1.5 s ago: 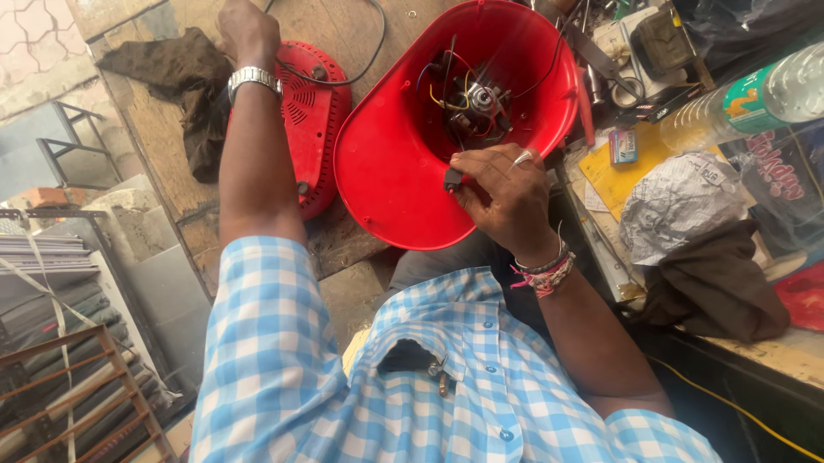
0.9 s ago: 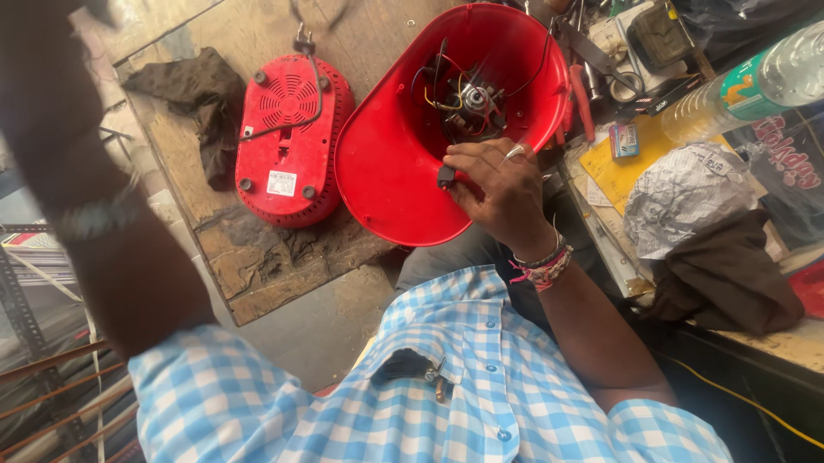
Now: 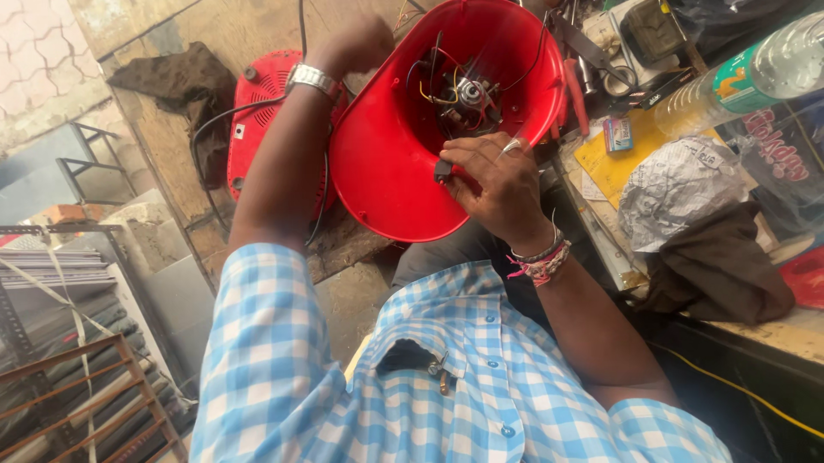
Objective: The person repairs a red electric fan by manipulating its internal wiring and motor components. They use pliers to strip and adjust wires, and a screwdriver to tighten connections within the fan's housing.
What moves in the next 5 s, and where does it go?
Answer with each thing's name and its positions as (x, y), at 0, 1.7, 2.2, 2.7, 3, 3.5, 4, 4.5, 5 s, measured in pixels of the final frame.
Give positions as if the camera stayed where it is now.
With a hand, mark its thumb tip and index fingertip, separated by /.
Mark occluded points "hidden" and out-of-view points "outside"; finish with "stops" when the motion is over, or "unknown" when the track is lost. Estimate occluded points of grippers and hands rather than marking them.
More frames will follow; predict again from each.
black power cord with colored wire ends: (304, 32) outside (360, 6) (449, 21) (450, 36) (419, 43) (448, 28) (434, 25) (399, 24)
red-handled pliers: (572, 90) (572, 90) (572, 90) (572, 90) (572, 90) (572, 90) (572, 90) (572, 90) (566, 74)
right hand: (445, 177)/(447, 156) (509, 26)/outside (525, 30)/(530, 27) (508, 52)/(513, 44) (512, 78)/(507, 72) (507, 68)/(506, 50) (452, 109)/(461, 88) (583, 35)/(579, 40) (541, 118)/(552, 100)

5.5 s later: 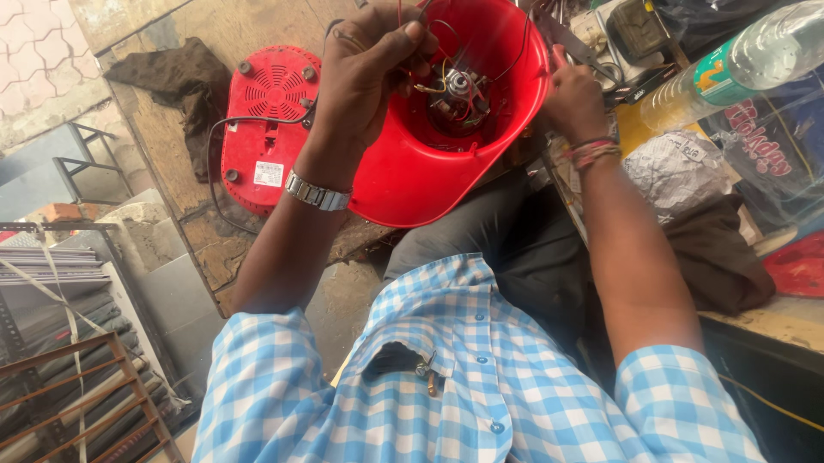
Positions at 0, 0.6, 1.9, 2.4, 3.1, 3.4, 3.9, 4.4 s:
black power cord with colored wire ends: (393, 19) (410, 33) (427, 24) (416, 45) (423, 43) (425, 35) (426, 24) (417, 6)
red-handled pliers: (558, 59) (593, 105) (553, 105) (508, 122) (511, 101) (514, 87) (515, 80) (510, 86)
left hand: (410, 29)/(418, 21) (474, 58)/(476, 56) (363, 55)/(367, 50) (468, 79)/(465, 53) (466, 91)/(480, 81) (461, 82)/(480, 68) (464, 75)/(481, 69) (452, 52)/(463, 59)
right hand: (546, 75)/(553, 83) (570, 140)/(568, 147) (535, 139)/(527, 142) (500, 167)/(503, 163) (502, 148)/(515, 111) (518, 129)/(518, 93) (525, 116)/(520, 85) (507, 141)/(497, 142)

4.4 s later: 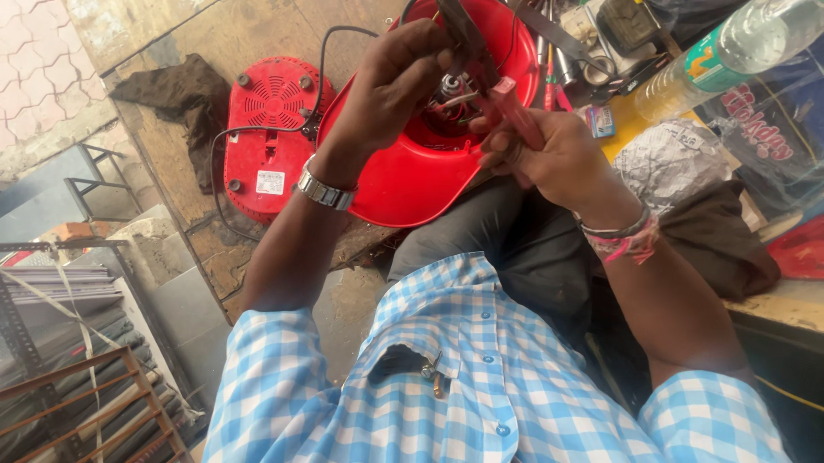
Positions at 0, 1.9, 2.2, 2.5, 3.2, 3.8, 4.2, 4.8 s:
black power cord with colored wire ends: (406, 15) (417, 112) (436, 117) (491, 101) (531, 94) (530, 95) stops
red-handled pliers: (496, 87) (544, 111) stops
pink-handled utility knife: (563, 99) hidden hidden hidden (617, 52) (543, 98) (568, 66) (538, 87)
left hand: (441, 57)/(452, 64) (404, 71)/(397, 46) (414, 61)/(400, 57) (456, 53)/(460, 51) (512, 64)/(507, 64) (507, 65)/(508, 68) stops
right hand: (499, 142)/(489, 143) (560, 95)/(580, 84) (567, 82)/(581, 77) (563, 96)/(590, 73) (624, 57)/(620, 50) (564, 99)/(562, 89) (585, 84)/(583, 69) (550, 91)/(547, 89)

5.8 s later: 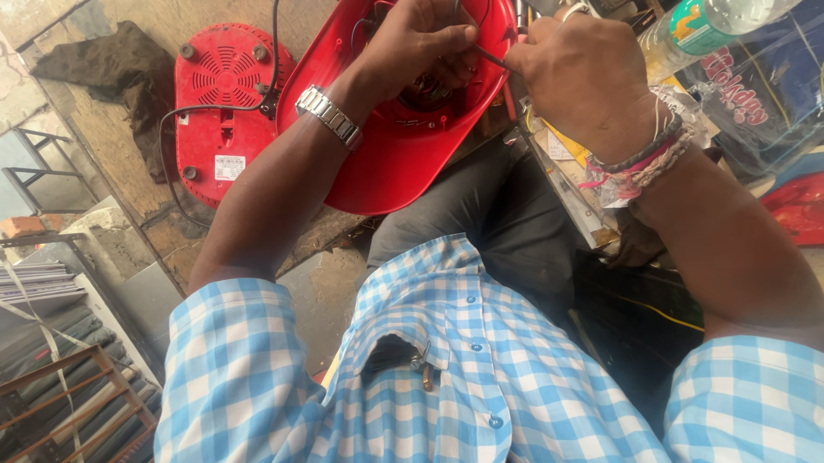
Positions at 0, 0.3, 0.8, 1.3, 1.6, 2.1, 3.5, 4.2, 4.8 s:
red plastic motor housing: (402, 116) (402, 116) (402, 116) (372, 88) (397, 112) stops
black power cord with colored wire ends: (489, 57) (491, 58) (494, 57) (503, 23) (486, 51) (493, 55) (487, 59) stops
pink-handled utility knife: hidden hidden hidden hidden (585, 17) (512, 52) hidden hidden hidden
left hand: (471, 29)/(474, 36) (471, 30)/(474, 38) (469, 28)/(472, 34) outside/(397, 3) (451, 16)/(455, 21) (466, 40)/(461, 31) (463, 44)/(463, 37) stops
right hand: (531, 62)/(525, 67) (538, 69)/(532, 75) (542, 68)/(542, 74) (591, 83)/(588, 83) (609, 40)/(606, 25) (527, 60)/(522, 51) (519, 84)/(528, 71) (537, 66)/(529, 71) (538, 74)/(529, 72)

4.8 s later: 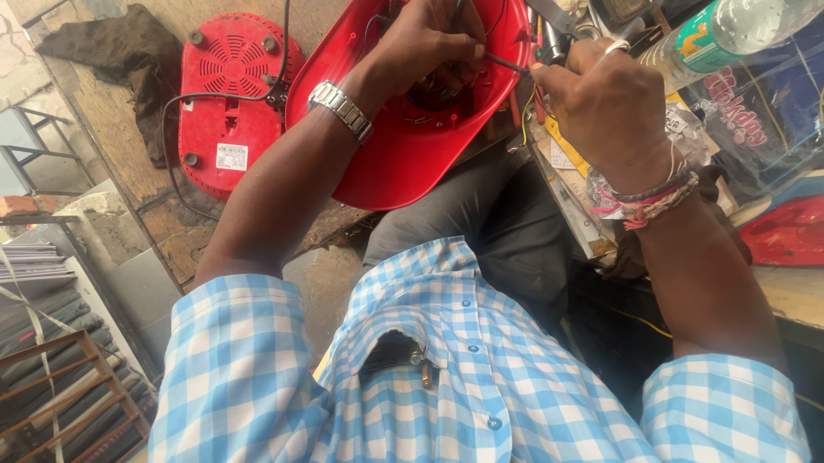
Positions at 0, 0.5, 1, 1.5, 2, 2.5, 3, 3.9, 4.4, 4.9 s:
black power cord with colored wire ends: (505, 63) (508, 63) (507, 64) (493, 74) (505, 56) (507, 49) (497, 47) (482, 35) (486, 42) (476, 23)
pink-handled utility knife: hidden hidden hidden hidden (582, 48) (519, 37) (498, 37) hidden hidden hidden
left hand: (477, 44)/(476, 40) (479, 45)/(476, 39) (476, 45)/(473, 40) (479, 43)/(472, 38) (478, 41)/(472, 29) (483, 17)/(479, 22) outside/(474, 23) outside/(474, 41) outside/(470, 40) outside/(446, 12)
right hand: (554, 80)/(545, 76) (553, 85)/(547, 82) (544, 90)/(541, 82) (576, 129)/(581, 132) (596, 65)/(597, 51) (537, 42)/(529, 34) (518, 42)/(510, 36) (503, 44)/(506, 52) (516, 46)/(510, 49) (523, 69)/(531, 64)

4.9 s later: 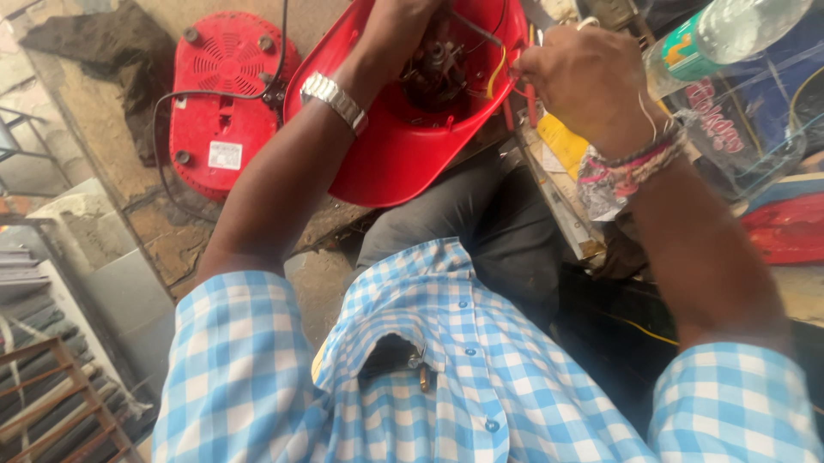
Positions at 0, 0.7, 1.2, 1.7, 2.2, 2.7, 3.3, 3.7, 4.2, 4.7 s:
black power cord with colored wire ends: (479, 31) (473, 57) (448, 81) (426, 26) (441, 39) (441, 33) (440, 33) (446, 33) (450, 30) (457, 10)
red-handled pliers: (521, 87) (521, 87) (530, 61) (538, 61) (632, 97) (508, 138) (500, 136) (497, 137) (518, 123) (534, 117)
left hand: outside/(450, 19) (448, 16)/(432, 14) (458, 51)/(462, 39) (470, 85)/(446, 79) (452, 80)/(462, 72) (447, 94)/(465, 61) (443, 92)/(462, 53) (447, 97)/(466, 60) (436, 79)/(427, 110) (414, 73)/(401, 2)
right hand: (525, 77)/(532, 73) (508, 85)/(522, 52) (504, 105)/(513, 97) (517, 96)/(518, 94) (536, 163)/(544, 148) (476, 213)/(465, 172) (474, 214)/(461, 171) (461, 202)/(464, 186) (478, 175)/(483, 164) (490, 187)/(482, 185)

